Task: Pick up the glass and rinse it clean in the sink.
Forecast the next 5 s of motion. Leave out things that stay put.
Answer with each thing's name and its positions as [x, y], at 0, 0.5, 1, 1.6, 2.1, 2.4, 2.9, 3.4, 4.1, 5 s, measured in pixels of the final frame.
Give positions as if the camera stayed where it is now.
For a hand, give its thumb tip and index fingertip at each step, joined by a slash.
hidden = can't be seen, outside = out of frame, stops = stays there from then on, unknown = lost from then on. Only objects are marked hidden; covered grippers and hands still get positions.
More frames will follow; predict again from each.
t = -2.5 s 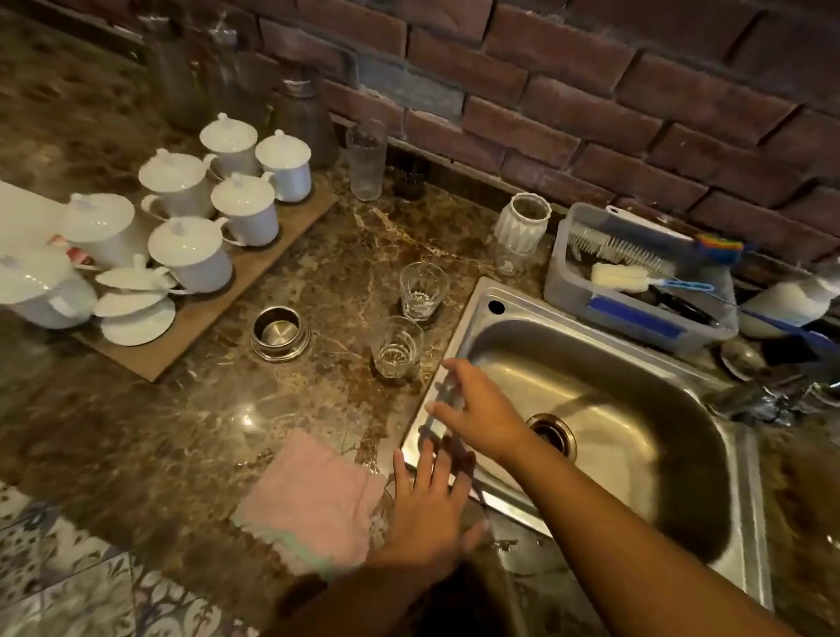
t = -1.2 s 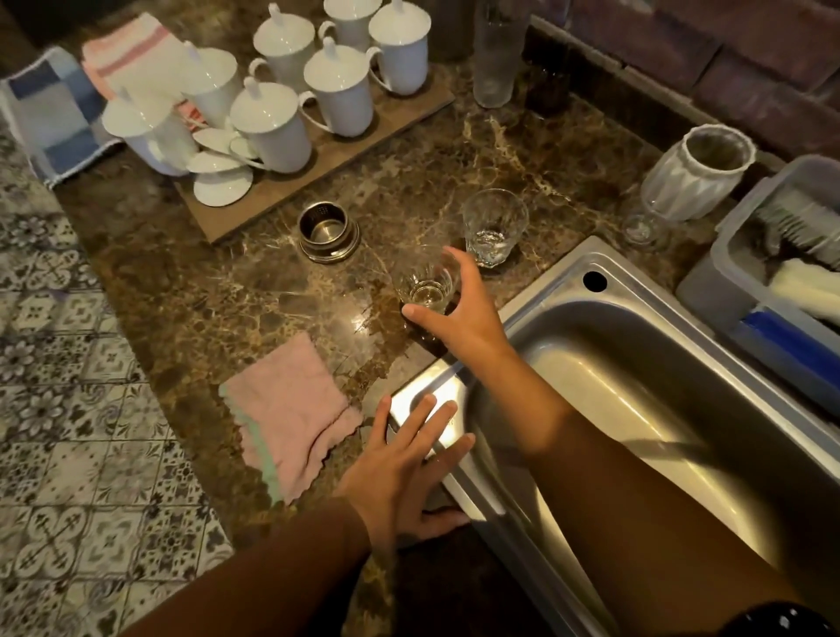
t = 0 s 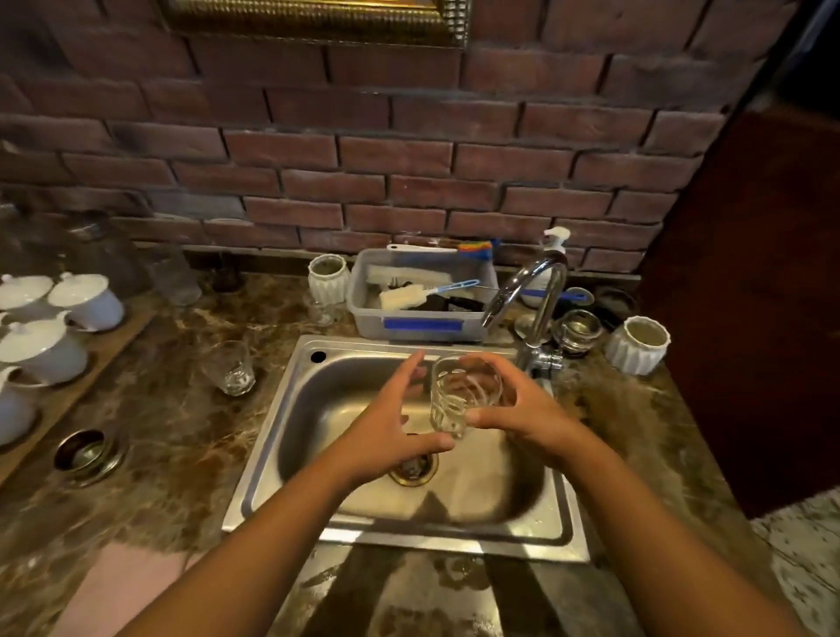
clear faceted drinking glass: [463, 394] [490, 387] [473, 363] [484, 364] [467, 366] [465, 369] [452, 368] [431, 368] [450, 382] [447, 380]
left hand: [455, 442]/[422, 351] [499, 424]/[490, 369] [488, 402]/[472, 349] [502, 399]/[481, 350] [485, 399]/[462, 353] [485, 396]/[457, 353] [472, 399]/[447, 354] [453, 391]/[444, 357] [437, 374]/[455, 389] [432, 375]/[447, 381]
right hand: [461, 421]/[458, 364] [494, 410]/[488, 370] [570, 346]/[571, 340] [563, 325]/[544, 337] [570, 327]/[550, 342] [569, 330]/[550, 339] [489, 350]/[484, 334] [436, 372]/[436, 391] [440, 388]/[440, 376] [434, 389]/[429, 405]

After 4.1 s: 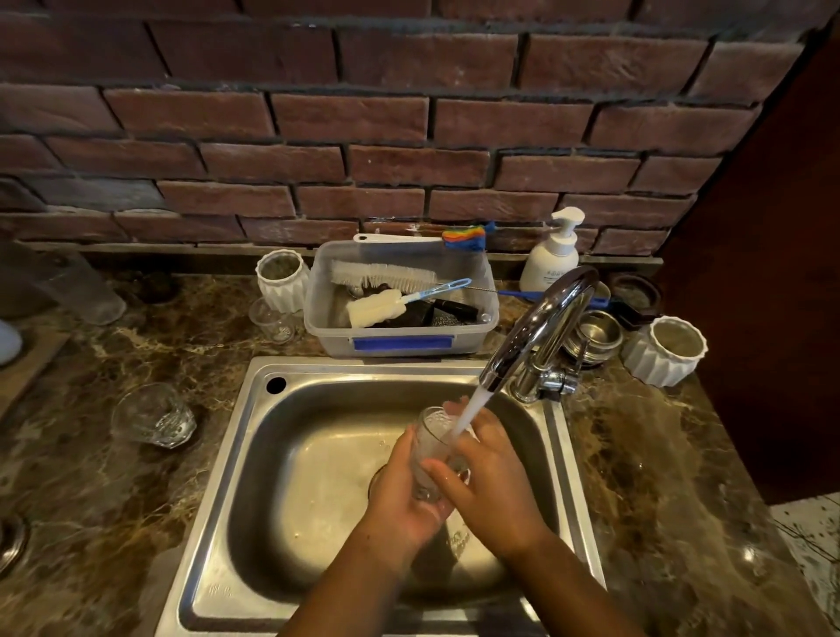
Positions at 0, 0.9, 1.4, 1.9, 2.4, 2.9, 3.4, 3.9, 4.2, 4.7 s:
left hand: [422, 425]/[446, 436] [416, 426]/[435, 432] [421, 420]/[440, 430] [428, 416]/[447, 430] [449, 424]/[455, 439] [450, 426]/[457, 440] [454, 428]/[460, 438] [448, 420]/[458, 432] [430, 424]/[446, 438] [432, 423]/[473, 447]
right hand: [426, 458]/[425, 434] [418, 461]/[412, 479] [419, 472]/[408, 482] [420, 476]/[406, 469] [422, 483]/[409, 478] [426, 485]/[419, 476] [422, 487]/[414, 477] [424, 480]/[417, 474] [422, 477]/[414, 482] [438, 407]/[445, 437]

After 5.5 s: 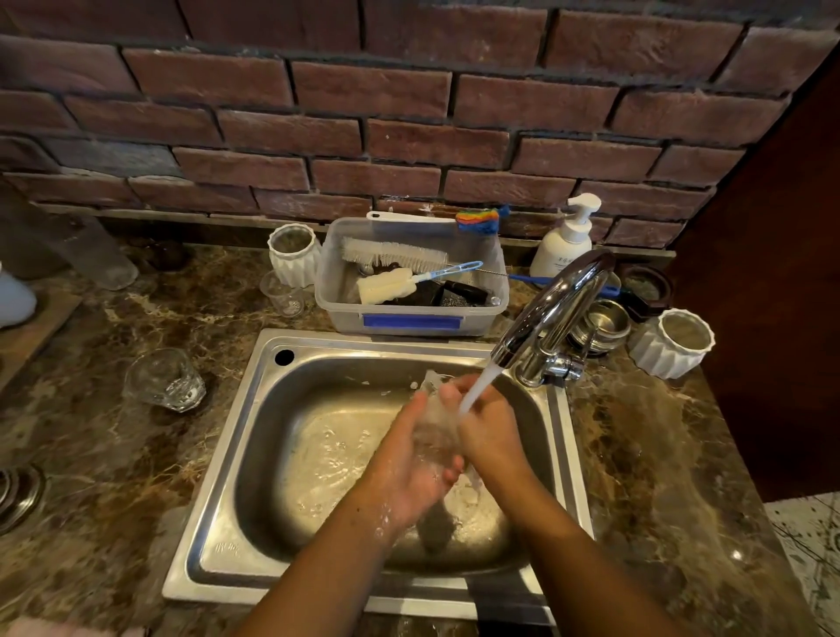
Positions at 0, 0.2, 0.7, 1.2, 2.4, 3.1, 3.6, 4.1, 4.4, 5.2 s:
clear faceted drinking glass: [437, 429] [447, 454] [431, 478] [416, 469] [424, 463] [428, 467] [425, 442] [453, 436] [448, 433] [458, 424]
left hand: [436, 394]/[464, 416] [449, 412]/[465, 436] [426, 437]/[456, 465] [419, 431]/[442, 452] [413, 425]/[445, 447] [414, 437]/[444, 457] [419, 425]/[446, 427] [422, 412]/[450, 424] [422, 391]/[452, 408] [429, 398]/[441, 395]
right hand: [442, 385]/[443, 393] [455, 388]/[443, 405] [442, 418]/[435, 422] [418, 420]/[422, 419] [435, 409]/[432, 414] [437, 402]/[433, 436] [411, 469]/[408, 449] [427, 436]/[454, 400] [424, 445]/[445, 395] [434, 459]/[458, 390]

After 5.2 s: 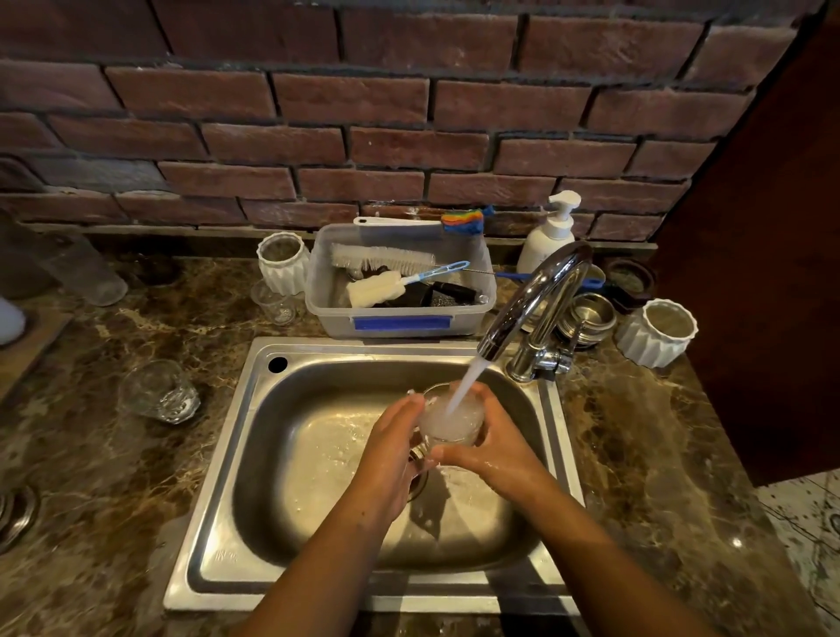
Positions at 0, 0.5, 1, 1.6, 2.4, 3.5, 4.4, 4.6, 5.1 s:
clear faceted drinking glass: [450, 420] [441, 426] [437, 427] [445, 424] [436, 467] [439, 532] [593, 446] [600, 416] [606, 391]
left hand: [421, 396]/[433, 392] [418, 395]/[424, 390] [412, 394]/[413, 390] [414, 400]/[419, 395] [409, 411]/[433, 414] [398, 471]/[430, 481] [600, 473]/[580, 427] [611, 456]/[590, 412] [620, 425]/[605, 389]
right hand: [428, 455]/[449, 387] [421, 461]/[435, 392] [418, 462]/[434, 388] [424, 461]/[439, 390] [423, 469]/[437, 427] [431, 493]/[419, 503] [599, 448]/[596, 412] [616, 434]/[608, 389] [626, 419]/[620, 363]

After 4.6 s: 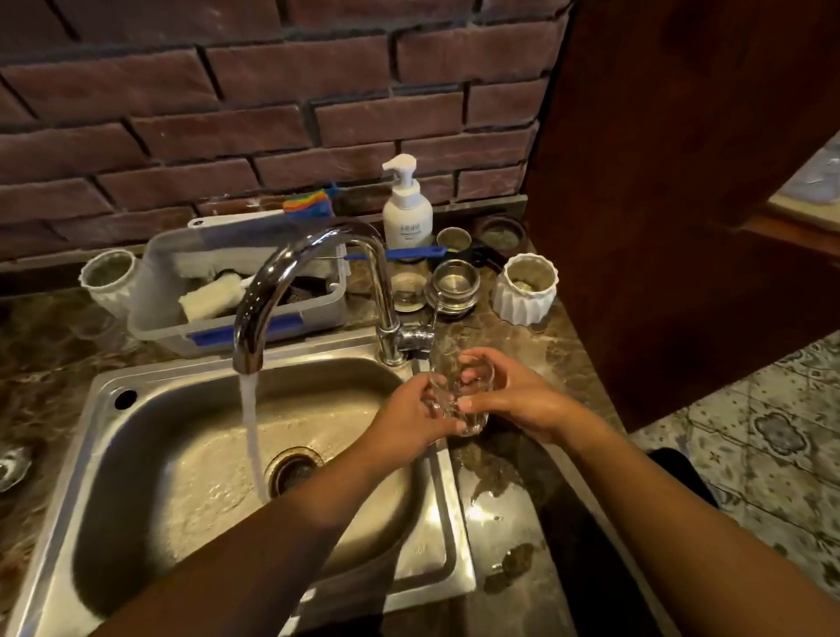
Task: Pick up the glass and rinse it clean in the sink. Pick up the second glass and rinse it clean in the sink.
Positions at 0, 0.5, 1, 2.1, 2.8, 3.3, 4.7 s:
clear faceted drinking glass: [459, 390] [471, 362] [477, 365] stops
clear faceted drinking glass: [9, 466] [9, 466] [9, 466] [9, 466] [9, 466] [9, 466] [218, 503]
left hand: [463, 432]/[448, 388] [483, 394]/[466, 360] [467, 483]/[446, 420] [334, 625]/[332, 562] outside outside outside/[112, 621]
right hand: [458, 410]/[458, 362] [480, 389]/[477, 331] [477, 393]/[480, 328] [370, 554]/[377, 485] [49, 624]/[83, 565] outside/[16, 417] [147, 573]/[196, 477]

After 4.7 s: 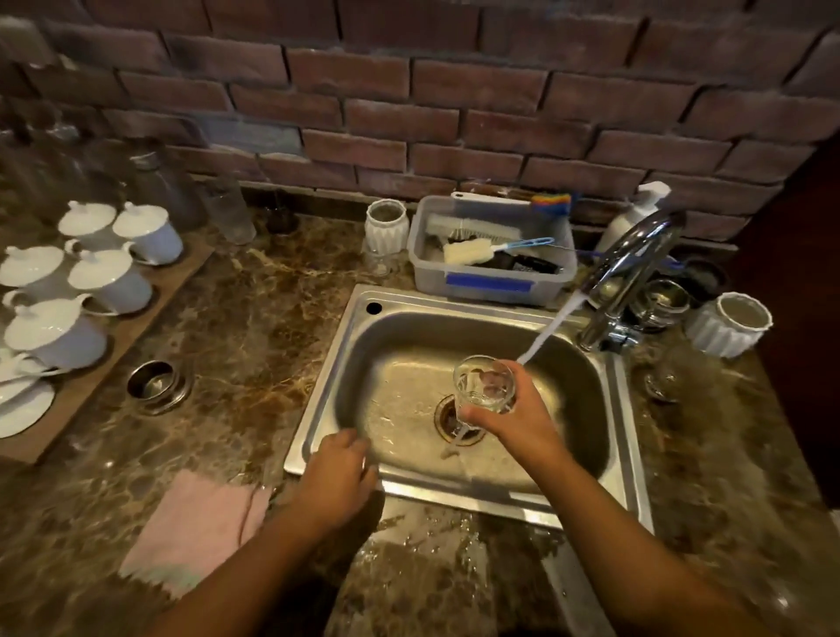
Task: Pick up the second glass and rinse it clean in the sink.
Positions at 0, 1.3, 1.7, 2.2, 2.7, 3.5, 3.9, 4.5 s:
clear faceted drinking glass: [483, 390] [511, 381] [512, 385] [513, 380] [510, 366] [522, 368] [524, 370] [511, 396]
left hand: [379, 460]/[377, 447] [529, 388]/[521, 365] [497, 357]/[514, 366] [486, 354]/[517, 368] [505, 354]/[526, 369] [517, 347]/[524, 363] [498, 343]/[521, 361] [493, 356]/[531, 377]
right hand: [459, 409]/[490, 362] [501, 360]/[497, 357] [506, 354]/[503, 353] [507, 362]/[526, 330] [495, 373]/[535, 304] [502, 375]/[536, 322] [506, 368]/[542, 318] [516, 344]/[507, 356]

